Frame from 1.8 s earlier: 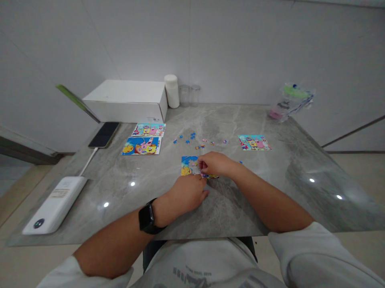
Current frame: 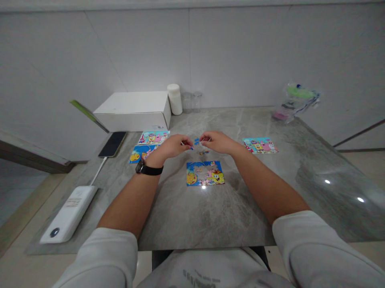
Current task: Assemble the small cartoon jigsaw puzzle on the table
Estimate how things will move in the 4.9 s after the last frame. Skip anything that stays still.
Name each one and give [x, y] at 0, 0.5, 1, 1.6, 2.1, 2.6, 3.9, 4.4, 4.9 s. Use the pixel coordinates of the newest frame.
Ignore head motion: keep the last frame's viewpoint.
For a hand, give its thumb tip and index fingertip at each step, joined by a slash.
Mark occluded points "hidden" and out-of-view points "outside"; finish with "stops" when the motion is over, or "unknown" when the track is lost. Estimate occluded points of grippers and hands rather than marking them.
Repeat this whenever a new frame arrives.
blue puzzle piece with pale marking: [191, 147] [189, 141] [182, 150] [183, 153] [183, 153] hidden [192, 150] [183, 153] [183, 153]
left hand: [189, 147]/[191, 147] [188, 136]/[191, 138] [180, 149]/[178, 151] [177, 141]/[178, 141] [186, 145]/[188, 143] [188, 146]/[190, 146] [190, 152]/[188, 151] [186, 143]/[187, 143] [179, 137]/[182, 136]
right hand: [202, 143]/[199, 142] [198, 145]/[198, 139] [204, 140]/[203, 137] [219, 140]/[219, 138] [206, 142]/[200, 139] [205, 143]/[199, 143] [232, 141]/[231, 140] [227, 148]/[224, 147] [204, 139]/[201, 138]

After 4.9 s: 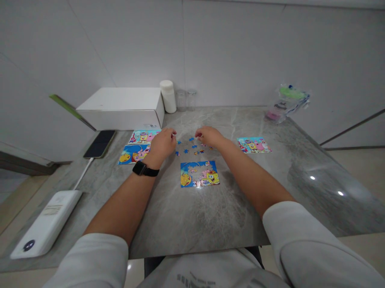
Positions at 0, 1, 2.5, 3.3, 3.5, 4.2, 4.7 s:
blue puzzle piece: [191, 139] [198, 143] [196, 159] [188, 167] [187, 166] [187, 160] [187, 168]
left hand: [173, 137]/[176, 135] [171, 145]/[171, 145] [186, 172]/[186, 165] [184, 171]/[186, 168] [184, 168]/[185, 169] [182, 167]/[184, 166] [181, 173]/[187, 175]
right hand: [198, 138]/[196, 137] [199, 141]/[198, 140] [197, 159]/[195, 159] [192, 167]/[190, 167] [190, 167]/[188, 164] [189, 159]/[186, 158] [191, 167]/[189, 167]

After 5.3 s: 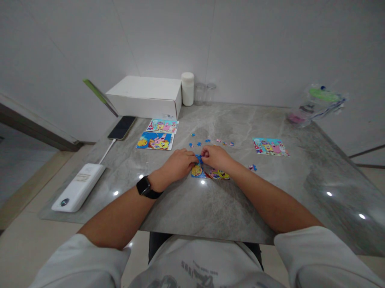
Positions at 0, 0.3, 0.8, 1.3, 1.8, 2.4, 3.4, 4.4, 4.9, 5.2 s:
blue puzzle piece: [194, 135] [194, 135] [194, 135] [194, 135] [194, 135] [194, 134] [202, 153] [200, 159] stops
left hand: [194, 164]/[198, 165] [197, 166]/[202, 163] [197, 166]/[203, 163] [196, 163]/[200, 162] [193, 152]/[194, 151] [189, 144]/[190, 148] [201, 154]/[199, 156] [196, 164]/[197, 163] [197, 170]/[197, 168] [197, 170]/[198, 168]
right hand: [204, 158]/[201, 157] [208, 155]/[205, 155] [205, 161]/[202, 162] [205, 156]/[203, 158] [211, 136]/[209, 135] [198, 138]/[195, 137] [203, 153]/[205, 153] [205, 164]/[204, 164] stops

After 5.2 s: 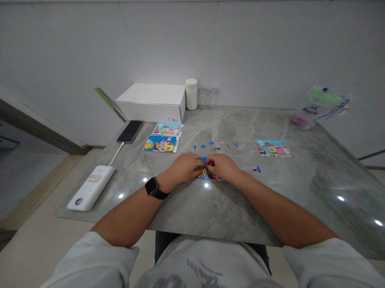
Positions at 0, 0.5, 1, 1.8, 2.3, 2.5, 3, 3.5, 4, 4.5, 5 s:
blue and pink puzzle piece: [213, 150] [213, 150] [213, 150] [213, 150] [225, 152] [222, 152] [210, 161] [208, 159] [208, 170] stops
left hand: [201, 171]/[203, 170] [202, 171]/[203, 171] [201, 167]/[203, 167] [199, 158]/[203, 155] [199, 158]/[204, 155] [203, 163]/[206, 161] [206, 167]/[206, 165] [206, 162]/[204, 165] [203, 175]/[204, 176] stops
right hand: [209, 167]/[207, 167] [210, 167]/[208, 168] [226, 144]/[223, 144] [225, 148]/[219, 148] [227, 154]/[225, 152] [224, 154]/[222, 152] [212, 164]/[208, 162] [210, 160]/[208, 159] [214, 171]/[209, 172] stops

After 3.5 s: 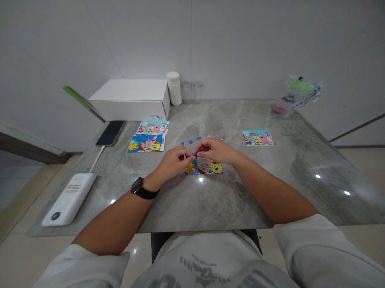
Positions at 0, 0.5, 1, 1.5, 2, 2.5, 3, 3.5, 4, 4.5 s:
blue and pink puzzle piece: [195, 154] [197, 165] [197, 165] [197, 164] hidden hidden hidden hidden hidden hidden
multicolored puzzle piece: [202, 143] [202, 143] [202, 143] [202, 143] [202, 143] [200, 146] [198, 158] [197, 160] [197, 159] hidden
left hand: [193, 157]/[192, 160] [192, 171]/[194, 172] [192, 171]/[194, 171] [193, 172]/[196, 172] [192, 171]/[193, 172] [193, 166]/[194, 166] [194, 174]/[198, 173] [194, 175]/[198, 174] [196, 177]/[201, 174] [195, 176]/[200, 172]
right hand: [197, 155]/[196, 154] [202, 165]/[198, 167] [202, 165]/[198, 168] [201, 165]/[199, 165] [211, 140]/[209, 139] [204, 147]/[203, 147] [201, 159]/[196, 160] [200, 160]/[196, 161] [201, 157]/[196, 156] [218, 130]/[217, 127]

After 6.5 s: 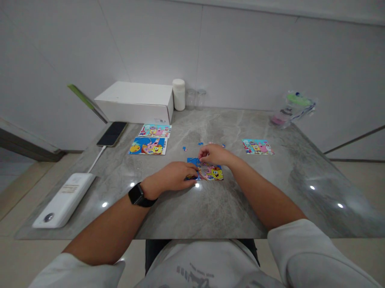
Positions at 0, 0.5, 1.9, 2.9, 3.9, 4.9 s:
blue puzzle piece with pale marking: [185, 149] [185, 149] [185, 149] [185, 149] [189, 150] [211, 156]
left hand: [195, 182]/[199, 182] [195, 182]/[201, 180] [196, 177]/[200, 174] [197, 177]/[201, 169] [196, 175]/[199, 171] [197, 161]/[198, 158]
right hand: [201, 161]/[199, 161] [200, 163]/[198, 163] [204, 156]/[202, 157] [200, 161]/[200, 159] [192, 151]/[189, 149] [211, 158]/[211, 156]

